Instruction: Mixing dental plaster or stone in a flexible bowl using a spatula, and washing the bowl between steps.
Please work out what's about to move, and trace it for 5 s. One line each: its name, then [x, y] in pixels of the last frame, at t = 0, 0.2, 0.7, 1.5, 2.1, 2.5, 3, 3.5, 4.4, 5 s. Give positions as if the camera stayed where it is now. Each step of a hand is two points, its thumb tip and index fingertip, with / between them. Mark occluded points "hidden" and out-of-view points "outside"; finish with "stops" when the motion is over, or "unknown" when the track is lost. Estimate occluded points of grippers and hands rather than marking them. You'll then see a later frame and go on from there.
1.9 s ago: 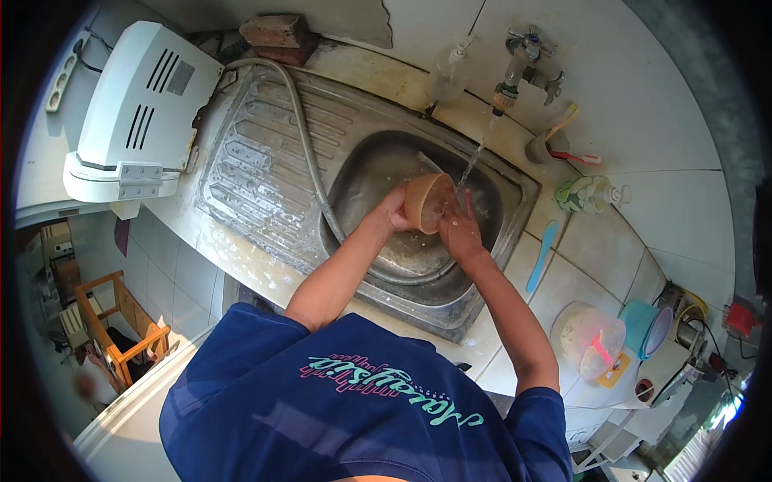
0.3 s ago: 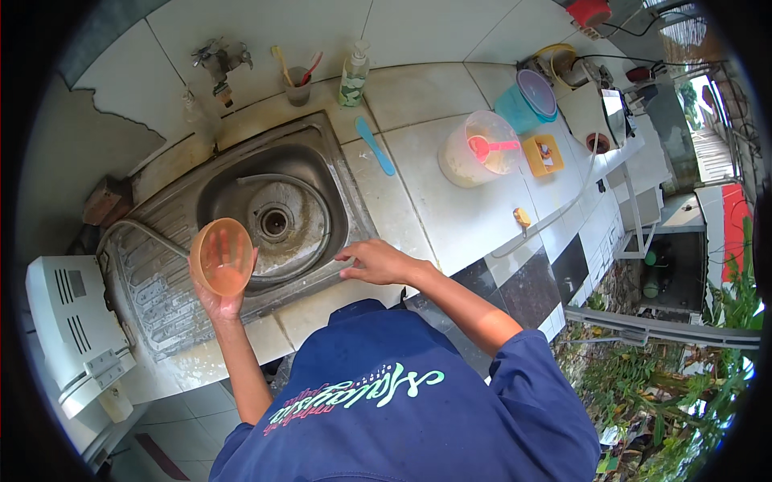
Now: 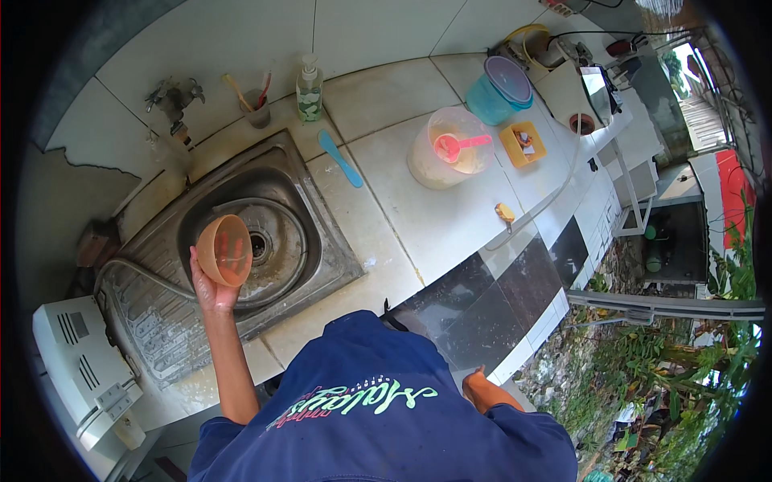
translucent orange bowl: [224, 251] [205, 261] [202, 284] [258, 268] [290, 268] [318, 251] [390, 211] [406, 203] [395, 214] [390, 212]
pink measuring scoop: [456, 146] [456, 146] [456, 146] [451, 146] [454, 160] [459, 165] [470, 137] [432, 199] [458, 133] [464, 163]
left hand: [191, 247]/[214, 233] [166, 249]/[190, 226] [183, 279]/[175, 276] [222, 276]/[231, 265] [251, 270]/[264, 259] [277, 246]/[292, 235] [357, 198]/[376, 196] [383, 197]/[399, 189] [365, 210]/[388, 197] [362, 208]/[380, 194]
right hand: [446, 378]/[452, 379] [461, 346]/[454, 350] [492, 294]/[478, 297] [474, 141]/[472, 138] [471, 160]/[475, 161] [472, 156]/[471, 158] [484, 131]/[483, 139] [460, 216]/[454, 202] [478, 124]/[473, 125] [473, 153]/[468, 154]

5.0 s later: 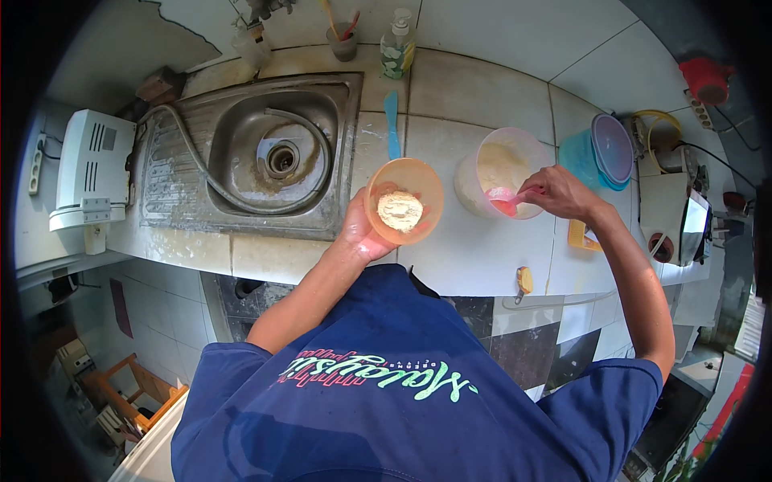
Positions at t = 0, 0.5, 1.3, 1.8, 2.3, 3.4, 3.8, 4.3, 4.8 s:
translucent orange bowl: [404, 201] [428, 198] [398, 207] [369, 192] [395, 192] [417, 197] [440, 209] [330, 198] [264, 186]
pink measuring scoop: [508, 201] [515, 188] [554, 187] [497, 166] [513, 189] [457, 212] [510, 185] [499, 192] [499, 192]
blue plastic spatula: [393, 124] [393, 124] [393, 124] [393, 124] [393, 124] [393, 124] [393, 124] [390, 126] [384, 91]
left hand: [379, 181]/[407, 179] [402, 181]/[429, 176] [379, 178]/[405, 184] [355, 168]/[377, 173] [374, 166]/[396, 171] [401, 174]/[427, 181] [415, 177]/[445, 178] [295, 180]/[325, 169] [239, 174]/[259, 160]
right hand: [525, 198]/[521, 197] [535, 203]/[530, 195] [565, 215]/[565, 204] [505, 177]/[504, 178] [526, 197]/[523, 198] [468, 252]/[475, 231] [514, 195]/[520, 188] [395, 149]/[402, 141] [379, 109]/[382, 103]

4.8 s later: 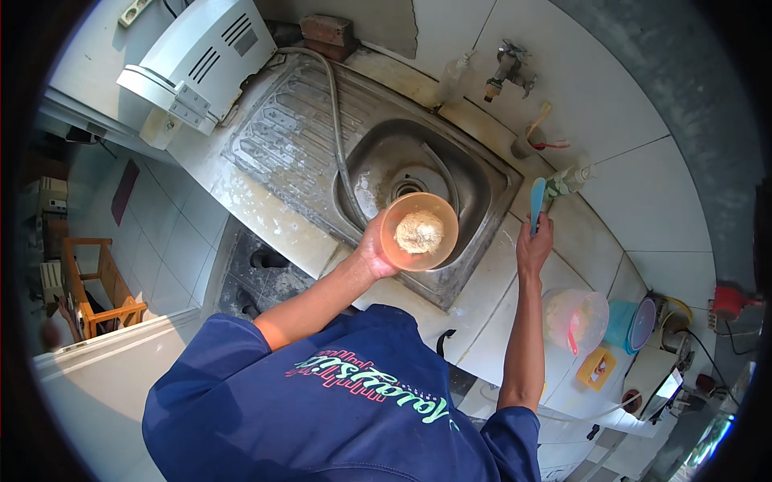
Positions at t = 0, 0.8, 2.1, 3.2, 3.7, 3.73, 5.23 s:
translucent orange bowl: [419, 231] [365, 204] [415, 158] [479, 135] [477, 138] [476, 139] [462, 144]
blue plastic spatula: [536, 207] [515, 38] [511, 42] [498, 120] [489, 142] [483, 147] [463, 161]
left hand: [399, 203]/[426, 205] [347, 186]/[370, 182] [394, 144]/[416, 140] [459, 112]/[483, 112] [456, 121]/[476, 119] [455, 121]/[476, 120] [437, 124]/[459, 133]
right hand: [527, 221]/[530, 217] [510, 51]/[524, 60] [508, 54]/[523, 61] [517, 137]/[511, 131] [503, 153]/[499, 146] [502, 153]/[496, 146] [470, 167]/[470, 171]

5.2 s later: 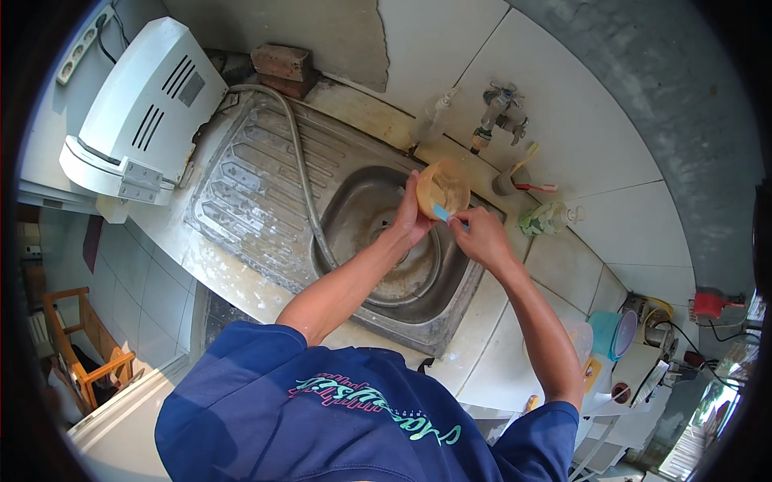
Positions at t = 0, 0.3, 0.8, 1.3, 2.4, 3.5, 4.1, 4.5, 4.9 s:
translucent orange bowl: [443, 190] [465, 179] [433, 216] [434, 226] [421, 237] [413, 236] stops
blue plastic spatula: [448, 217] [480, 182] [460, 227] [447, 230] [416, 265] [414, 249] [416, 268] [404, 284] [428, 242]
left hand: [415, 172]/[438, 176] [436, 153]/[465, 160] [415, 188]/[438, 196] [398, 204]/[430, 205] [394, 215]/[419, 215] [381, 213]/[414, 212] [388, 214]/[415, 220] [388, 216]/[404, 211] [381, 219]/[410, 220]
right hand: [456, 226]/[455, 227] [487, 196]/[486, 195] [473, 234]/[475, 234] [460, 251]/[461, 248] [430, 278]/[434, 283] [438, 267]/[435, 262] [444, 279]/[438, 267] [419, 288]/[414, 286] [441, 270]/[441, 265]

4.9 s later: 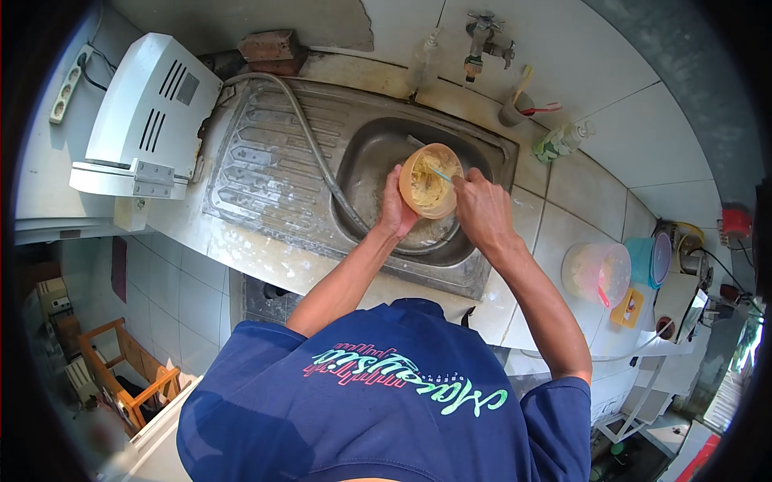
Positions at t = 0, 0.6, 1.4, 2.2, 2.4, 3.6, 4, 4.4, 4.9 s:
translucent orange bowl: [431, 181] [428, 187] [441, 198] [472, 245] [477, 267] [534, 292] [533, 272] [517, 277] [515, 264]
blue plastic spatula: [444, 176] [433, 198] [469, 197] [497, 249] [500, 269] [544, 305] [538, 300] [536, 293] [519, 299]
left hand: [394, 164]/[424, 162] [407, 166]/[435, 172] [400, 173]/[438, 175] [453, 211]/[480, 213] [464, 233]/[490, 234] [524, 270]/[544, 267] [527, 248]/[544, 249] [516, 244]/[532, 251] [498, 238]/[519, 242]
right hand: [463, 201]/[462, 197] [457, 208]/[462, 207] [484, 224]/[481, 217] [514, 276]/[505, 264] [518, 296]/[511, 287] [551, 327]/[550, 324] [552, 313]/[550, 306] [556, 303]/[555, 299] [531, 307]/[526, 300]

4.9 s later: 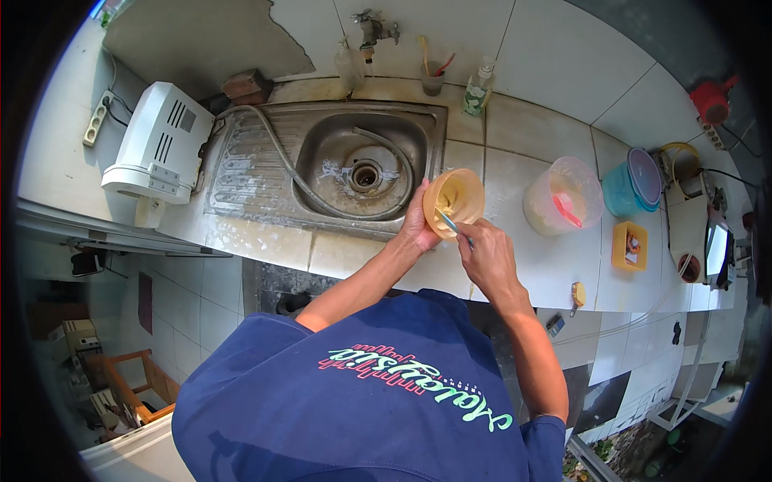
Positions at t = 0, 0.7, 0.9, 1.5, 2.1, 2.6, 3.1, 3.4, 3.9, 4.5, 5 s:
translucent orange bowl: [454, 202] [475, 216] [476, 215] [450, 214] [445, 207] [447, 210] [452, 201] [455, 204] [464, 214] [468, 205] [465, 204]
blue plastic spatula: [451, 224] [488, 179] [509, 214] [458, 215] [465, 202] [453, 206] [464, 225] [476, 218] [476, 240] [475, 230] [460, 233]
left hand: [424, 178]/[453, 181] [458, 180]/[481, 202] [452, 176]/[482, 194] [430, 181]/[460, 186] [418, 180]/[447, 182] [428, 186]/[451, 187] [429, 177]/[455, 177] [431, 182]/[456, 183] [448, 190]/[470, 192] [445, 182]/[465, 183] [441, 177]/[461, 179]
right hand: [467, 229]/[462, 227] [509, 178]/[518, 181] [534, 215]/[538, 222] [482, 240]/[475, 221] [479, 234]/[473, 215] [473, 230]/[466, 211] [476, 231]/[475, 234] [480, 228]/[482, 233] [482, 245]/[482, 255] [487, 234]/[488, 242] [475, 234]/[473, 239]

